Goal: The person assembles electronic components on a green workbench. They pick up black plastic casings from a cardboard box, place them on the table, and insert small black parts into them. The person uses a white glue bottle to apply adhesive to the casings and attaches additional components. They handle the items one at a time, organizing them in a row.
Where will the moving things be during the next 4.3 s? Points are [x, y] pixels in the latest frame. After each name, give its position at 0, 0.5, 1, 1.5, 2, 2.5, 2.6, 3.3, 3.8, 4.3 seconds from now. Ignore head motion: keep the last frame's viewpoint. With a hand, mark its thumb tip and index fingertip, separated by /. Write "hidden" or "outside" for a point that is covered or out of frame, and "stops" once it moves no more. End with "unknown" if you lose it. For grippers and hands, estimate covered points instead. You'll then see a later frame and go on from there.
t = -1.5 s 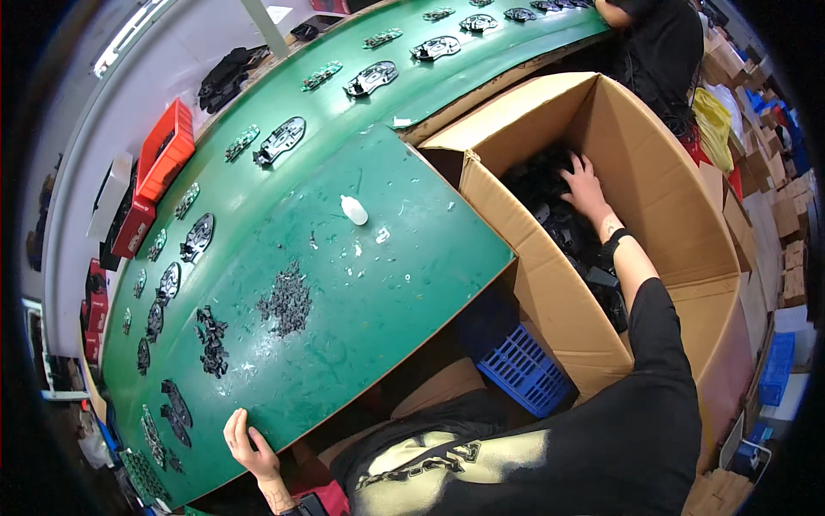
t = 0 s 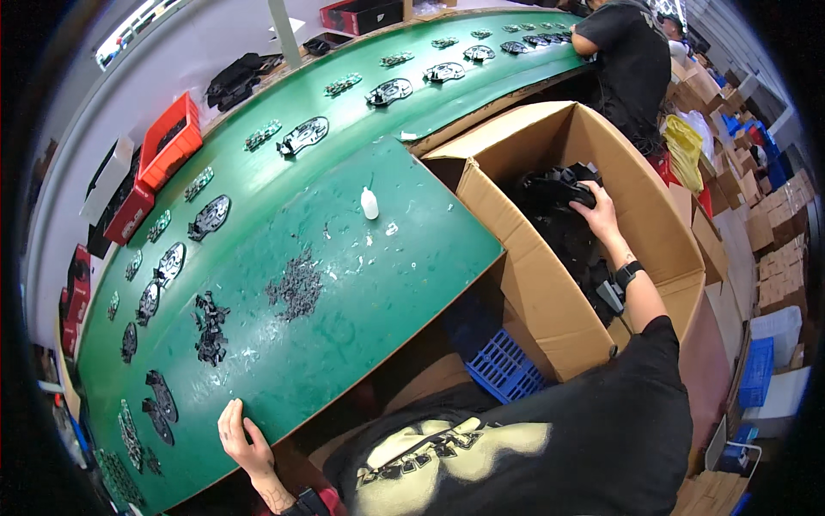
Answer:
stack of black plastic casings: [565, 187] [633, 190] [550, 306] [374, 359] [316, 399] [316, 392] [304, 391] [214, 439] [212, 443] [209, 405]
black plastic mouse casing: hidden hidden hidden hidden hidden hidden hidden [238, 373] [229, 423] [221, 429]
black plastic mouse casing: hidden hidden hidden hidden hidden hidden hidden [293, 400] [288, 436] [275, 385]
left hand: [244, 421]/[237, 403] [249, 415]/[238, 395] [382, 402]/[356, 339] [254, 450]/[232, 435] [321, 435]/[249, 385] [304, 408]/[263, 383] [293, 407]/[256, 388] [217, 461]/[196, 465] [206, 471]/[197, 449] [197, 420]/[178, 401]
right hand: [573, 202]/[580, 184] [642, 205]/[648, 187] [554, 285]/[527, 238] [395, 369]/[372, 339] [348, 411]/[336, 367] [339, 395]/[335, 344] [339, 392]/[333, 352] [325, 374]/[327, 363] [299, 426]/[272, 411] [328, 389]/[298, 393]

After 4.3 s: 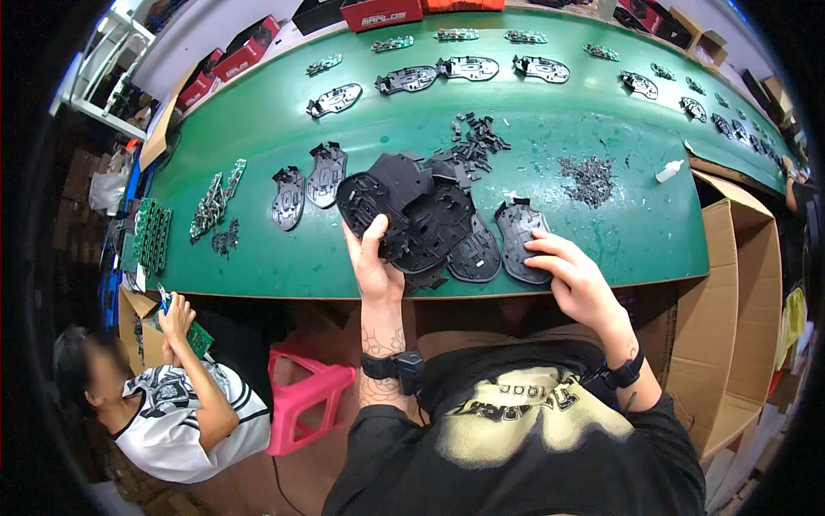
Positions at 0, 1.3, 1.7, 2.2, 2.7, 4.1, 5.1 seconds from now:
stack of black plastic casings: [407, 214] [539, 307] [532, 351] [500, 334] [536, 352] [553, 395] [538, 368]
black plastic mouse casing: [523, 241] [502, 240] stops
black plastic mouse casing: hidden hidden [641, 323] [571, 249] [593, 238] stops
black plastic mouse casing: hidden hidden hidden hidden [626, 297] [631, 252] [631, 252]
left hand: [382, 219]/[359, 188] [491, 276]/[532, 275] [521, 335]/[529, 302] [483, 308]/[500, 284] [548, 322]/[549, 286] [562, 394]/[572, 354] [537, 353]/[539, 330]
right hand: [557, 278]/[534, 264] [562, 302]/[568, 237] [640, 313]/[631, 304] [572, 234]/[586, 215] [666, 305]/[660, 286] [662, 287]/[654, 251] [682, 285]/[681, 259]

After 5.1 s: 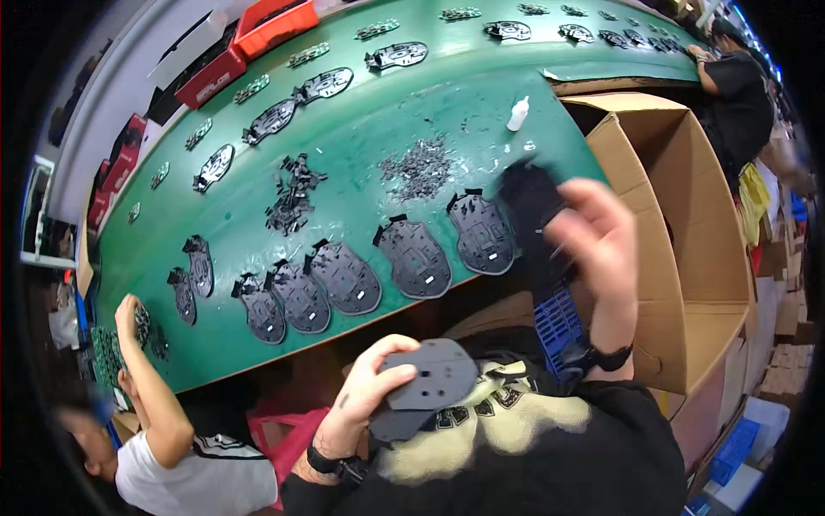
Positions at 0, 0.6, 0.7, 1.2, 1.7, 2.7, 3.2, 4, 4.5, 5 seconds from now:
stack of black plastic casings: [425, 384] [412, 287] [426, 282] hidden hidden hidden hidden hidden hidden hidden
black plastic mouse casing: [534, 213] [550, 189] stops
black plastic mouse casing: hidden hidden hidden [582, 216] [597, 184] [578, 169] [586, 175] stops
black plastic mouse casing: hidden hidden hidden [259, 348] [211, 352] [223, 330] [229, 329] stops
handful of small black parts: hidden hidden hidden hidden hidden hidden hidden [412, 156] [479, 225] [548, 301]
left hand: [415, 373]/[416, 345] [391, 293]/[389, 269] [409, 294]/[401, 270] [266, 362]/[238, 353] [207, 361]/[200, 365] [246, 344]/[231, 323] [238, 341]/[220, 321] [383, 188]/[412, 169] [458, 186]/[496, 164] [546, 269]/[574, 267]
right hand: [552, 248]/[544, 216] [515, 284]/[503, 238] [468, 338]/[447, 289] [575, 219]/[583, 214] [622, 191]/[609, 181] [580, 185]/[583, 159] [421, 188]/[400, 157] [425, 157]/[414, 147] [508, 215]/[489, 201] [622, 181]/[618, 174]

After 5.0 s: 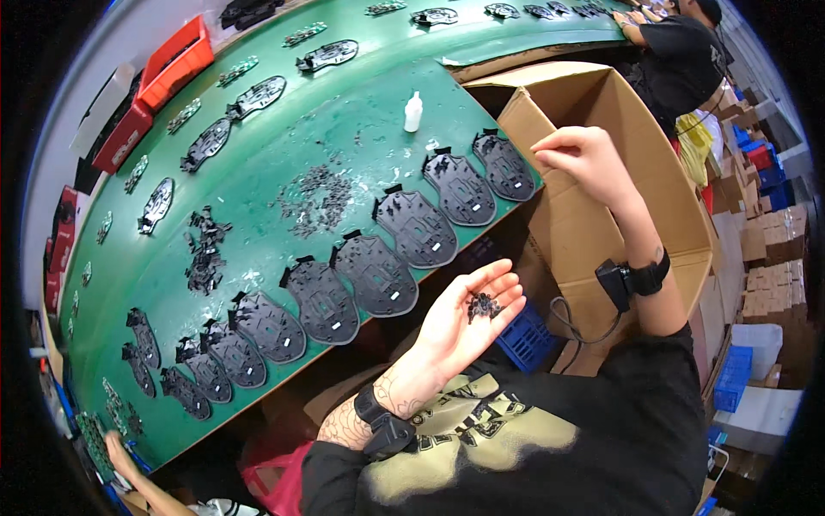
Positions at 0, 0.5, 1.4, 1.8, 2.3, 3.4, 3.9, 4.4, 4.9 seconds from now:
handful of small black parts: [483, 306] [490, 314] [483, 310] [478, 313] [478, 313] [472, 313] [469, 313] stops
left hand: [475, 273]/[505, 264] [506, 294]/[513, 292] [498, 291]/[507, 289] [493, 290]/[501, 290] [491, 291]/[498, 291] [484, 291]/[491, 290] [484, 290]/[489, 289] [472, 289]/[483, 285] [476, 289]/[487, 288]
right hand: [546, 159]/[540, 152] [534, 175]/[531, 169] [531, 173]/[532, 168] [528, 170]/[531, 165] [531, 169]/[530, 166] [530, 168]/[528, 165] [548, 192]/[534, 172] [542, 200]/[528, 182] [542, 201]/[526, 182]

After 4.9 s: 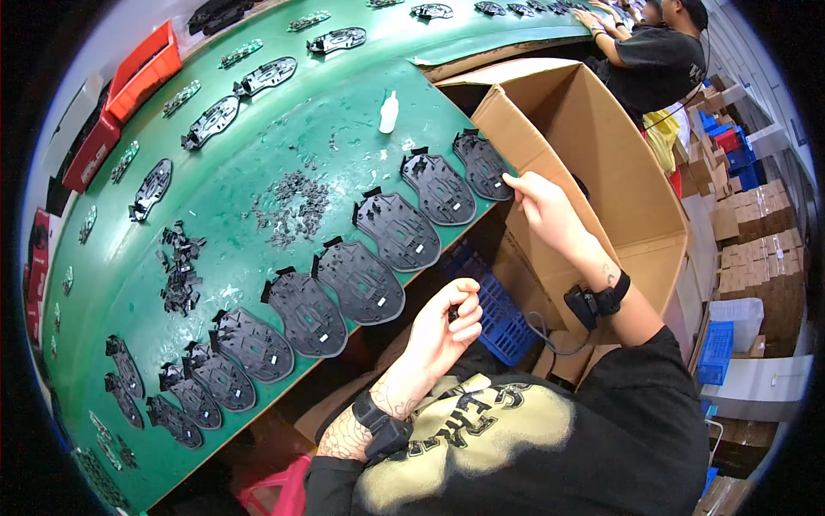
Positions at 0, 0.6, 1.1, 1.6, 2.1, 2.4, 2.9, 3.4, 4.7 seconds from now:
handful of small black parts: [452, 312] [463, 313] [470, 315] [466, 309] hidden hidden hidden hidden [464, 319]
left hand: [462, 291]/[473, 289] [444, 273]/[487, 256] [451, 276]/[496, 266] [453, 271]/[491, 258] unknown
right hand: [522, 199]/[506, 181] [502, 301]/[495, 285] [485, 309]/[484, 299] [487, 186]/[478, 180] [470, 191]/[467, 184] [471, 190]/[467, 184] [470, 190]/[468, 185] [468, 193]/[469, 184] [479, 303]/[475, 294]

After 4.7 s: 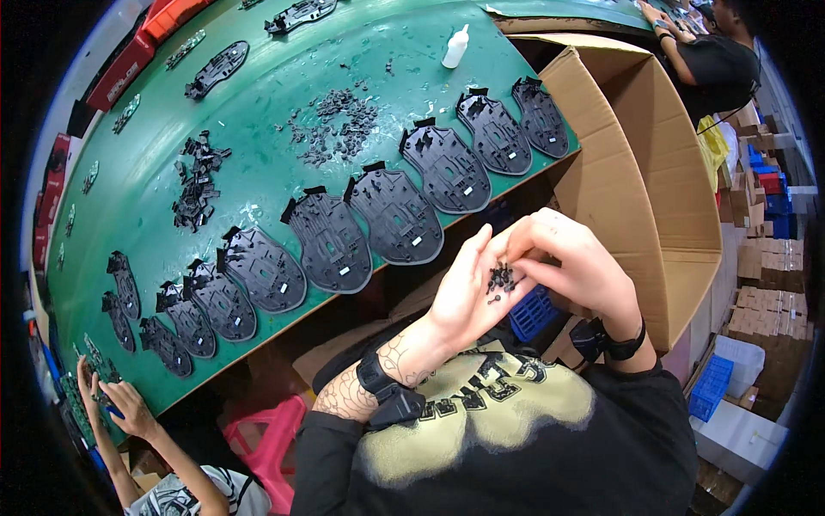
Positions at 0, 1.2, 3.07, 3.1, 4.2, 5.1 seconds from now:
handful of small black parts: [500, 280] [473, 261] [422, 309] [421, 307] hidden hidden
left hand: [485, 223]/[538, 223] [456, 218]/[493, 195] [430, 267]/[455, 293] [432, 265]/[450, 297] [424, 241]/[438, 285] [425, 241]/[439, 283]
right hand: [521, 265]/[520, 255] [490, 173]/[487, 168] [467, 218]/[456, 207] [466, 217]/[455, 206] [457, 213]/[448, 200] [439, 217]/[440, 208]

